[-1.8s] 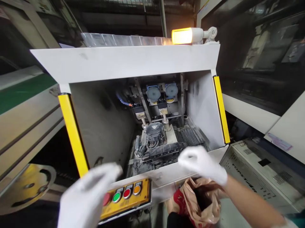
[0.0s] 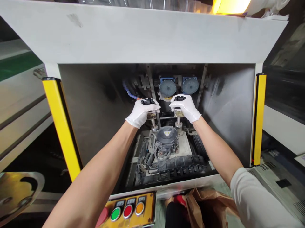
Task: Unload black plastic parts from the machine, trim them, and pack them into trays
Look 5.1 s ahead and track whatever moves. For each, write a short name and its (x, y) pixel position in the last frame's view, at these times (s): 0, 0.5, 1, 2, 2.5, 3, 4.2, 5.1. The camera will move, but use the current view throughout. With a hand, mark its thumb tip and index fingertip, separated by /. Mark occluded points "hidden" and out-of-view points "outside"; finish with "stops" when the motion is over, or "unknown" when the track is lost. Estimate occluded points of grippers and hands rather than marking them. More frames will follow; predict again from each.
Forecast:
black plastic part: (147, 102) (121, 77) hidden hidden hidden hidden hidden hidden
black plastic part: (180, 99) (186, 91) outside hidden hidden hidden hidden hidden
black plastic part: hidden hidden hidden hidden hidden (221, 202) (178, 101) (178, 102)
left hand: (161, 107)/(158, 105) (140, 68)/(137, 76) unknown
right hand: (170, 105)/(172, 103) (176, 91)/(179, 92) outside unknown

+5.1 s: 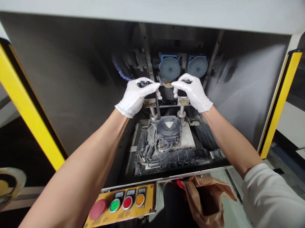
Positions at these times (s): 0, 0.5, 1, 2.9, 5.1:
black plastic part: (146, 87) (148, 89) (142, 91) hidden hidden
black plastic part: (184, 85) (183, 88) (182, 95) hidden hidden
left hand: (160, 85)/(156, 87) (152, 77)/(155, 86) (128, 97)/(137, 101) unknown
right hand: (170, 81)/(180, 85) (179, 73)/(176, 85) (180, 103)/(177, 89) unknown

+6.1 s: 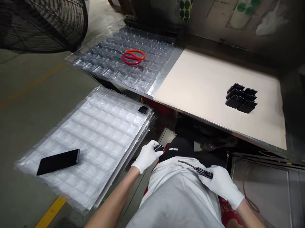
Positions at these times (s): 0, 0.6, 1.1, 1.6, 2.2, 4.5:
black plastic part: (159, 148) (159, 152) (134, 108) stops
black-handled scraper tool: (202, 172) (193, 165) (192, 158) (253, 164) (267, 163) hidden
left hand: (163, 153)/(160, 148) (161, 150)/(164, 151) (133, 105)/(130, 106) unknown
right hand: (199, 175)/(204, 181) (191, 171)/(197, 176) (187, 161)/(188, 167) (243, 159)/(243, 161) (263, 159)/(264, 161) outside

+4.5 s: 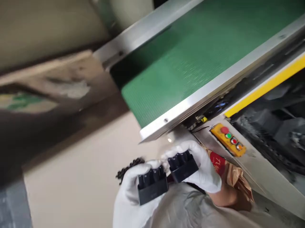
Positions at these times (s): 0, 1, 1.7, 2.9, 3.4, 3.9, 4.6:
black plastic part: (152, 185) outside outside outside outside (155, 227) outside
black plastic part: (183, 166) outside outside outside outside outside outside
left hand: (155, 195)/(141, 178) outside outside outside outside outside outside
right hand: (178, 181)/(180, 152) outside outside outside outside/(154, 226) outside/(151, 224) outside

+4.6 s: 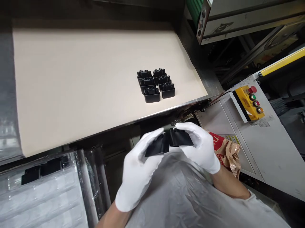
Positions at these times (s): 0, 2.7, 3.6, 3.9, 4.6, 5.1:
black plastic part: (158, 145) (104, 104) (165, 145) (175, 150) (175, 143) (178, 145)
black plastic part: (181, 137) (155, 66) stops
cream utility knife: hidden hidden (195, 151) (202, 149) (194, 141) (196, 143)
left hand: (161, 150)/(163, 130) (103, 104)/(103, 93) (177, 147)/(169, 132) (187, 151)/(178, 137) (186, 143)/(178, 130) (189, 146)/(182, 133)

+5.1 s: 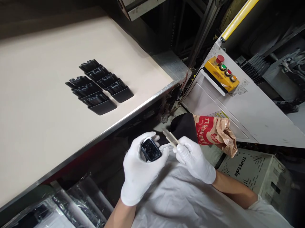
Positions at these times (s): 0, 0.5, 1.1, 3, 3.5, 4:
black plastic part: (151, 149) (152, 155) (144, 161) (172, 164) (174, 163) (174, 158)
cream utility knife: (172, 139) (170, 152) (152, 163) hidden hidden hidden
left hand: (164, 146)/(153, 133) (161, 151)/(154, 142) (162, 159)/(146, 154) (169, 164)/(169, 165) (170, 163)/(171, 163) (170, 158)/(170, 158)
right hand: (176, 145)/(176, 154) (169, 155)/(164, 146) (159, 159)/(163, 157) (169, 161)/(167, 162) (173, 160)/(178, 169) (172, 156)/(172, 162)

